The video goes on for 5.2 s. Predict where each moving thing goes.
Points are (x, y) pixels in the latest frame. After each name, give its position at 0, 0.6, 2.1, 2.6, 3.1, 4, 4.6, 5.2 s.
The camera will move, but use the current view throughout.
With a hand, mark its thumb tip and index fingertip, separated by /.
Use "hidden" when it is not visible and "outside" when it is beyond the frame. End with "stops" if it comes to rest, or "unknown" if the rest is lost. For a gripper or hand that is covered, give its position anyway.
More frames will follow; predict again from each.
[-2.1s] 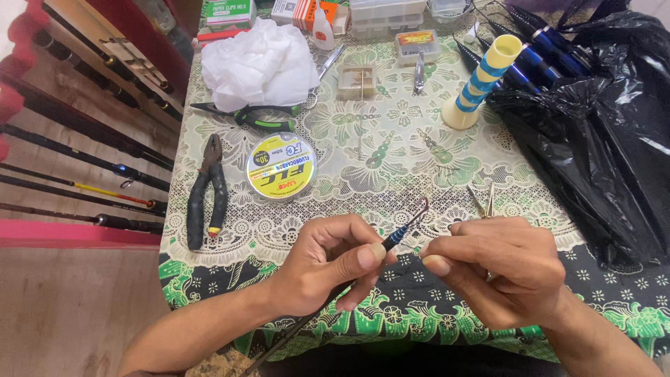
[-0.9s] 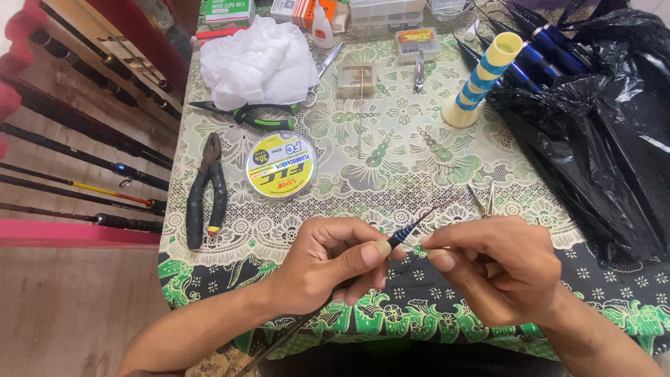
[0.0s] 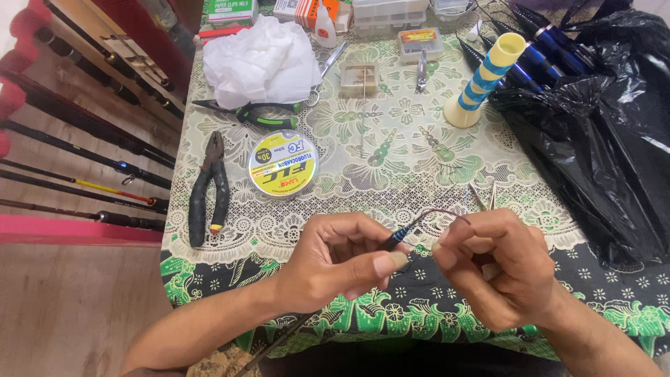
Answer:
black telescopic fishing rod with blue-banded tip: (332, 295) (330, 298) (301, 300) (299, 309) (305, 310) (306, 305) stops
long thin metal needle: (363, 113) (363, 113) (363, 113) (363, 110) (364, 131) (336, 154) stops
left hand: (396, 261)/(402, 255) (403, 259)/(399, 257) (401, 261)/(402, 259) (399, 270)/(397, 264) (399, 272)/(404, 268) stops
right hand: (442, 247)/(451, 244) (439, 245)/(455, 246) (383, 102)/(380, 93) (353, 118)/(351, 103) (338, 135)/(327, 128) (317, 156)/(311, 154) (313, 160)/(309, 159) (313, 162)/(309, 158)

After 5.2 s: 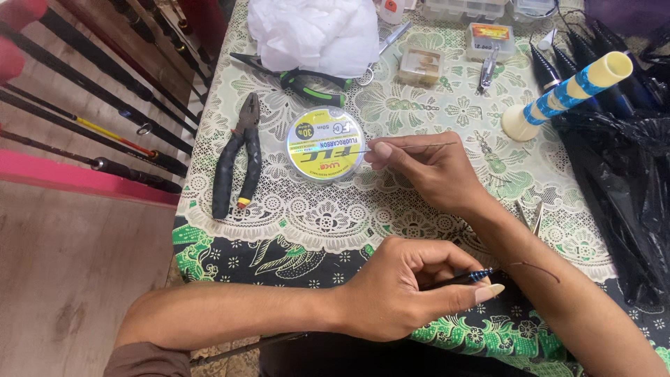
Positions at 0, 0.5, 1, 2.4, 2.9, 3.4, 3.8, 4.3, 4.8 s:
long thin metal needle: (394, 149) (503, 148) hidden (572, 373) (570, 365) outside (445, 139) (396, 145) (396, 146)
right hand: (380, 151)/(370, 146) (478, 144)/(462, 134) outside (557, 372)/(529, 337) (550, 359)/(524, 329) (662, 225)/(657, 201) (422, 141)/(401, 140) (376, 143)/(368, 156) (375, 145)/(368, 157)

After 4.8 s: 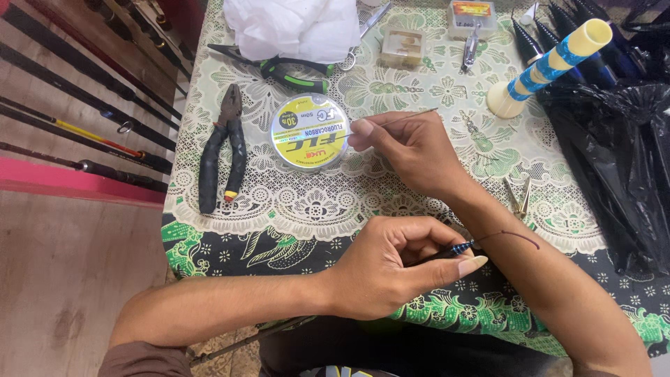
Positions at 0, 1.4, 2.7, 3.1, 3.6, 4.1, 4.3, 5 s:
black telescopic fishing rod with blue-banded tip: (354, 298) (365, 304) (401, 289) (401, 288) (399, 288) (398, 290) (393, 297) (387, 295)
long thin metal needle: (379, 126) outside (548, 343) (546, 343) (551, 338) (653, 266) outside (415, 79)
left hand: (469, 267)/(474, 259) (475, 272)/(479, 247) (409, 224)/(471, 218) (411, 222)/(472, 216) (419, 217)/(473, 217) (420, 236)/(470, 218) (424, 241)/(468, 219) (440, 249)/(473, 233)
right hand: (358, 126)/(352, 140) outside/(658, 232) (533, 341)/(513, 308) (534, 346)/(514, 312) (535, 337)/(513, 303) outside/(613, 328) (658, 173)/(640, 163) (437, 93)/(395, 57)

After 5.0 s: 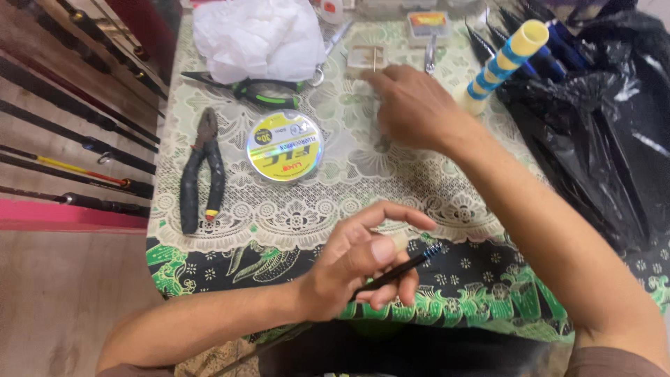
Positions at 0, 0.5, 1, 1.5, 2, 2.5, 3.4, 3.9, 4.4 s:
metal nail clipper with open lever: (490, 195) (490, 195) (500, 186) (510, 270) (466, 278) (462, 276) (456, 276) (458, 276) (499, 197)
left hand: (394, 247)/(430, 229) (423, 252)/(434, 222) (435, 272)/(440, 224) (435, 265)/(435, 260) (428, 271)/(432, 270) (428, 273)/(431, 268) (427, 273)/(429, 271) (430, 273)/(430, 270) (434, 278)/(394, 290)
right hand: (396, 102)/(355, 72) (500, 165)/(498, 141) (491, 186)/(495, 185) (515, 293)/(585, 254) (452, 307)/(506, 293) (448, 307)/(503, 288) (448, 309)/(490, 285) (450, 302)/(493, 282) (477, 196)/(492, 182)

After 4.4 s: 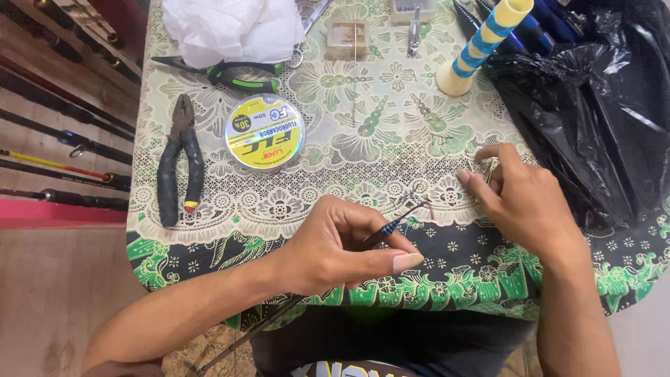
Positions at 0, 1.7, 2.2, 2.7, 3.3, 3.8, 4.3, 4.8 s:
black telescopic fishing rod with blue-banded tip: (317, 283) (307, 281) (314, 282) (312, 285) (331, 315) (339, 306) (345, 288) (344, 298)
left hand: (411, 261)/(372, 275) (355, 195)/(393, 225) (355, 191)/(399, 219) (337, 185)/(402, 198) (324, 225)/(385, 194) (278, 336)/(293, 294) (279, 341)/(290, 317) (295, 347)/(296, 335)

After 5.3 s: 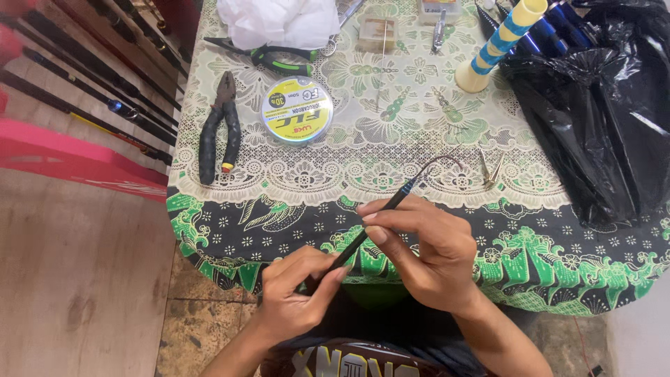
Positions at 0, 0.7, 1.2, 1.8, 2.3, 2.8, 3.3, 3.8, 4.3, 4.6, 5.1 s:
black telescopic fishing rod with blue-banded tip: (353, 247) (382, 238) (391, 236) (400, 230) (413, 228) (417, 226) (418, 226) (418, 226) (415, 229) (416, 225) (403, 226)
left hand: (344, 269)/(342, 261) (384, 250)/(389, 223) (385, 253)/(391, 221) (392, 247)/(398, 218) (399, 251)/(404, 222) (399, 252)/(406, 223) (401, 252)/(409, 223) (402, 251)/(410, 222) (402, 251)/(409, 222) (405, 246)/(411, 216) (412, 235)/(412, 216)
right hand: (372, 229)/(370, 222) (399, 226)/(393, 220) (446, 200)/(444, 195) (452, 190)/(450, 187) (472, 184)/(469, 185) (483, 180)/(478, 182) (479, 184)/(473, 189) (489, 176)/(480, 180) (471, 193)/(467, 197) (465, 195)/(462, 195) (434, 210)/(429, 209)

